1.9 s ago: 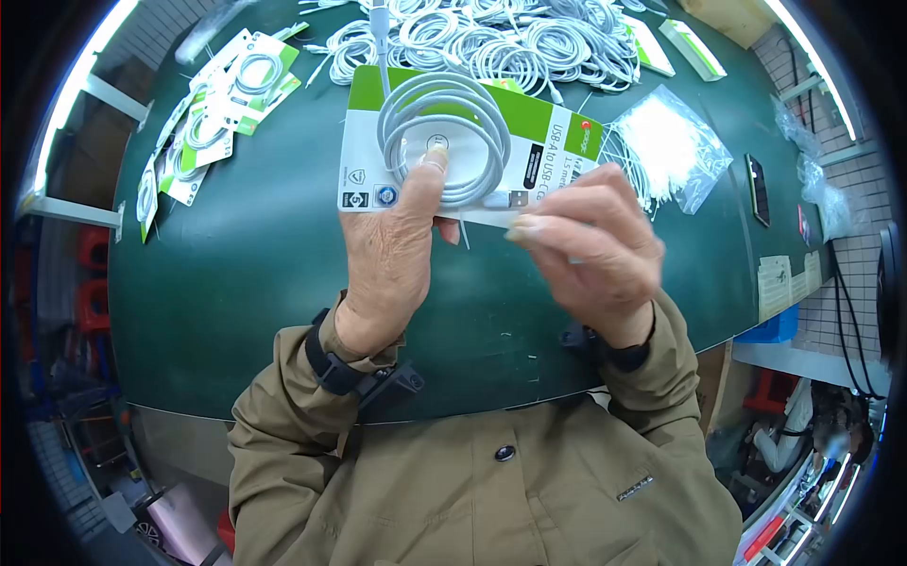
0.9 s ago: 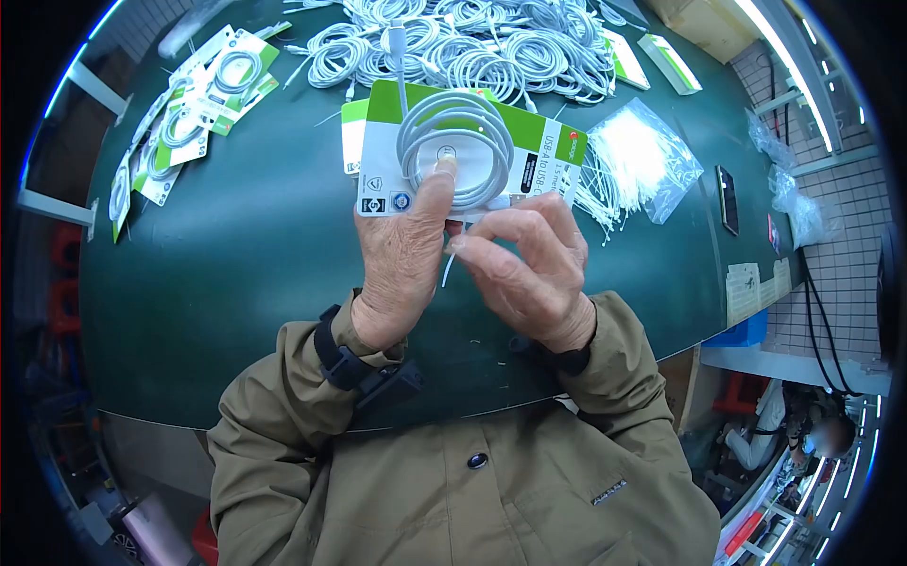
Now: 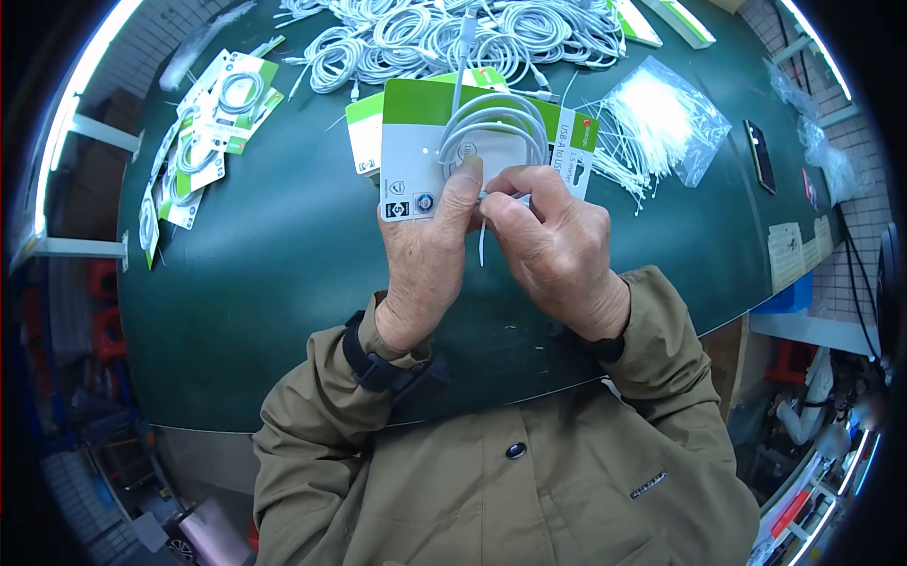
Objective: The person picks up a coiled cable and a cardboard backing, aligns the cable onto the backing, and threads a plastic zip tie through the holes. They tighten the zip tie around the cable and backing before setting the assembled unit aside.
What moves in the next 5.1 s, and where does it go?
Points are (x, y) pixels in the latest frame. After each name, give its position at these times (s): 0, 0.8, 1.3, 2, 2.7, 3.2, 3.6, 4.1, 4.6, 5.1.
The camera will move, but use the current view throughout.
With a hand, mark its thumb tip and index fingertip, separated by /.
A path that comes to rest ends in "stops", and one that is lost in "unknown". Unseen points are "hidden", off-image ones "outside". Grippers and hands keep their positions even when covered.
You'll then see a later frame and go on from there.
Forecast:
white plastic zip tie: (482, 241) (491, 267) (492, 269) (493, 188) (497, 169) (499, 209) (499, 197) (501, 199) (501, 200) (497, 209)
left hand: (468, 160)/(465, 143) (477, 157)/(458, 136) (479, 156)/(459, 133) (483, 171)/(465, 143) (487, 167)/(485, 150) (481, 164)/(474, 143) (477, 161)/(470, 140) (480, 161)/(477, 142) stops
right hand: (502, 219)/(487, 202) (494, 235)/(501, 226) (489, 244)/(487, 235) (503, 204)/(523, 199) (521, 192)/(510, 161) (528, 221)/(510, 200) (524, 220)/(511, 205) (518, 213)/(512, 199) (519, 211)/(514, 195) (515, 214)/(507, 201)

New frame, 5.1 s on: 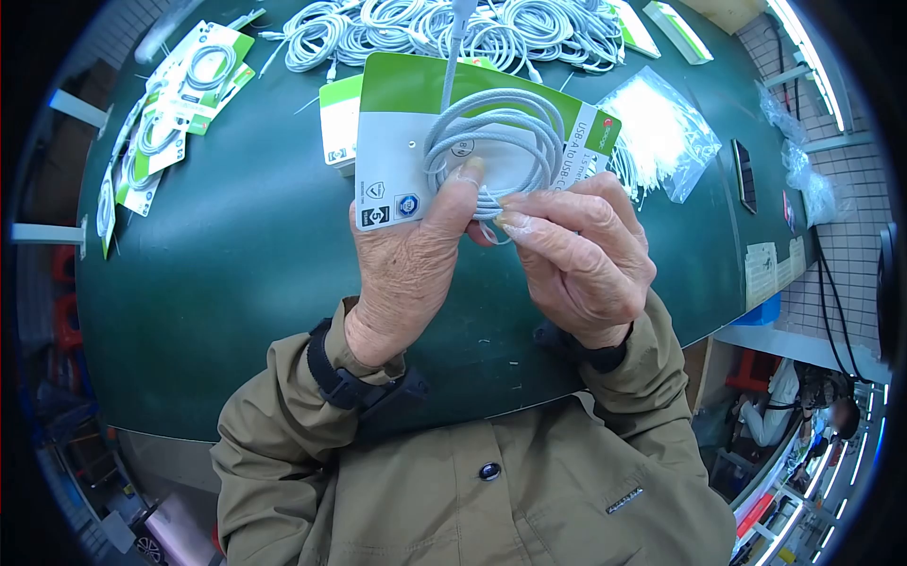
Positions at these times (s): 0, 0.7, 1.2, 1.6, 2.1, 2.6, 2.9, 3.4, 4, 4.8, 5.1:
green and white cardboard backing: (479, 139) (484, 146) (488, 149) (483, 143) (541, 207) (544, 224) (541, 227) (549, 219) (542, 215) (499, 208) (499, 210)
coiled white USB cable: (493, 150) (506, 151) (502, 156) (490, 153) (528, 220) (537, 249) (535, 255) (545, 230) (548, 220) (505, 207) (497, 199)
white plastic zip tie: (490, 221) (497, 230) (491, 230) (482, 215) (499, 258) (495, 266) (496, 274) hidden hidden hidden hidden
left hand: (475, 166)/(472, 144) (487, 192)/(488, 171) (478, 202)/(495, 175) (469, 186)/(482, 159) (509, 217)/(510, 187) (515, 246)/(526, 237) (509, 248)/(519, 236) (534, 244)/(522, 203) (536, 279)/(522, 207) (485, 230)/(494, 199) (477, 235)/(477, 210)
right hand: (507, 225)/(508, 215) (503, 209)/(507, 197) (509, 222)/(502, 205) (516, 213)/(519, 196) (588, 222)/(575, 150) (536, 288)/(529, 178) (561, 238)/(499, 199) (517, 243)/(506, 181) (506, 262)/(504, 201) (514, 249)/(506, 184) (524, 247)/(505, 215)

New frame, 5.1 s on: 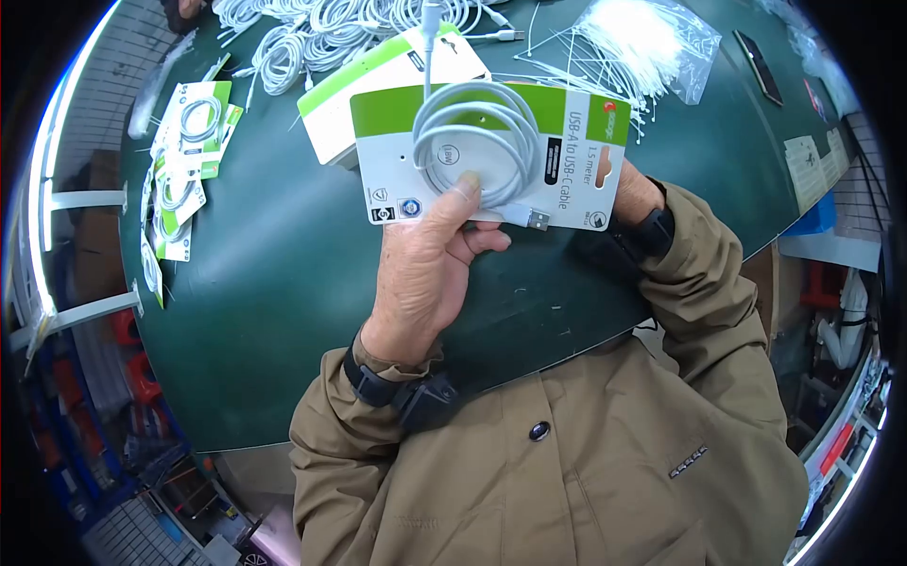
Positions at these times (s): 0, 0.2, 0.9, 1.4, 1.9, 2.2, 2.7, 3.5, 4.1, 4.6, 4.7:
green and white cardboard backing: (490, 156) (492, 156) (479, 153) (433, 159) (441, 163) (447, 175) (447, 158) (452, 150) (448, 161) stops
coiled white USB cable: (476, 144) (473, 142) (460, 172) (418, 171) (431, 179) (437, 200) (454, 179) stops
white plastic zip tie: hidden hidden hidden hidden hidden (437, 213) (436, 179) (433, 130) (435, 139) stops
left hand: (463, 185)/(465, 161) (465, 182)/(464, 159) (465, 191)/(449, 161) (424, 193)/(408, 168) (395, 211)/(294, 137) (409, 215)/(383, 135) (409, 195)/(429, 122) (427, 185)/(427, 165) (423, 188)/(421, 182) (426, 192)/(429, 172) (425, 192)/(428, 173)
right hand: (533, 186)/(508, 160) (549, 160)/(517, 146) (513, 124)/(520, 129) (494, 146)/(483, 110) (498, 143)/(494, 115) (488, 167)/(480, 134) (472, 166)/(453, 123) (475, 159)/(484, 144) (472, 170)/(479, 153) (468, 165)/(476, 153) (467, 165)/(474, 152)

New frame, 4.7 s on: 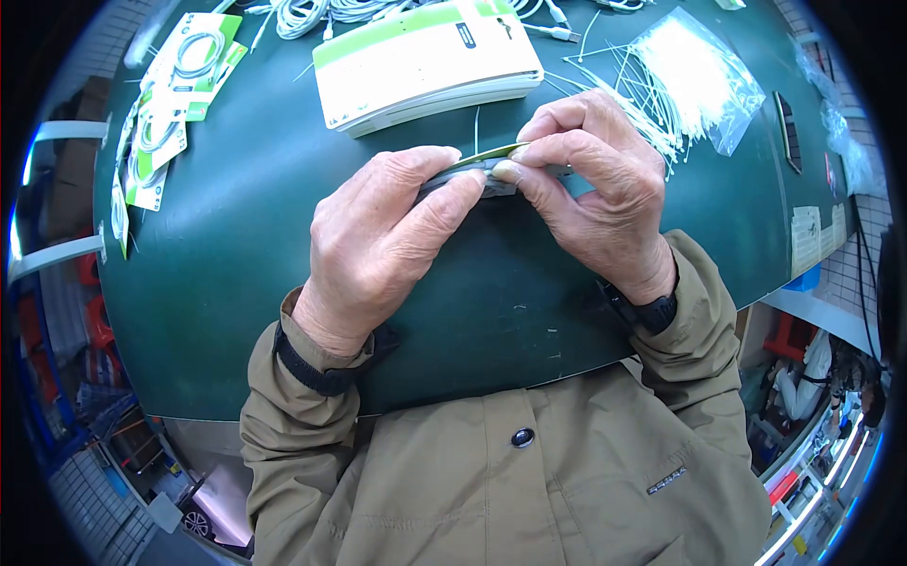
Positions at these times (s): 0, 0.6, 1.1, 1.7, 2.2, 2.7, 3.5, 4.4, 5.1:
green and white cardboard backing: (489, 156) (480, 153) (480, 153) (523, 166) (538, 181) (558, 203) (560, 205) (580, 209) (579, 212)
coiled white USB cable: (492, 178) (493, 171) (484, 173) (494, 185) (508, 199) (530, 217) (532, 216) (553, 222) (548, 225)
white plastic zip tie: (476, 130) (469, 127) (449, 134) (469, 137) (490, 151) (505, 164) (508, 165) (540, 171) (527, 167)
white plastic zip tie: hidden hidden hidden hidden hidden hidden hidden (617, 70) (633, 81)
left hand: (453, 190)/(468, 171) (449, 179)/(458, 166) (443, 185)/(456, 174) (452, 184)/(454, 179) (469, 193)/(474, 192) (480, 214)/(492, 210) (480, 217)/(495, 212) (505, 220)/(518, 221) (496, 223)/(510, 220)
right hand: (508, 170)/(526, 161) (500, 178)/(509, 154) (510, 161)/(512, 157) (615, 100)/(620, 78) (615, 104)/(617, 100) (606, 105)/(612, 93) (608, 106)/(612, 101) (642, 79)/(640, 72) (655, 57)/(656, 61)

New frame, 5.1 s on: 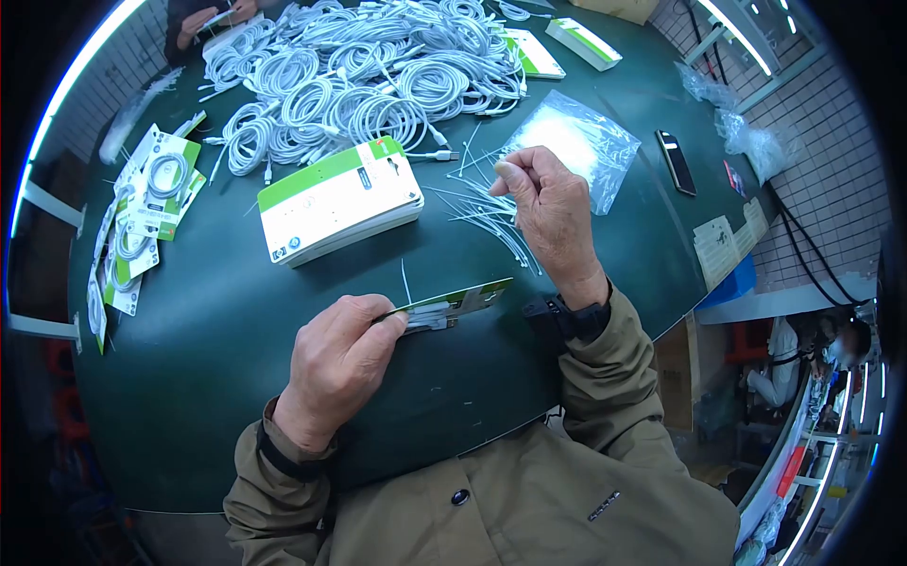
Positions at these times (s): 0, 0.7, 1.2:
green and white cardboard backing: (448, 304) (447, 310) (453, 329)
coiled white USB cable: (427, 318) (427, 321) (437, 336)
white plastic zip tie: (405, 280) (408, 284) (418, 300)
white plastic zip tie: (485, 190) (442, 193) (445, 273)
left hand: (392, 324)/(396, 319) (395, 328)/(399, 322) (397, 342)/(408, 336)
right hand: (498, 164)/(503, 166) (468, 196)/(460, 198) (437, 222)/(433, 225)

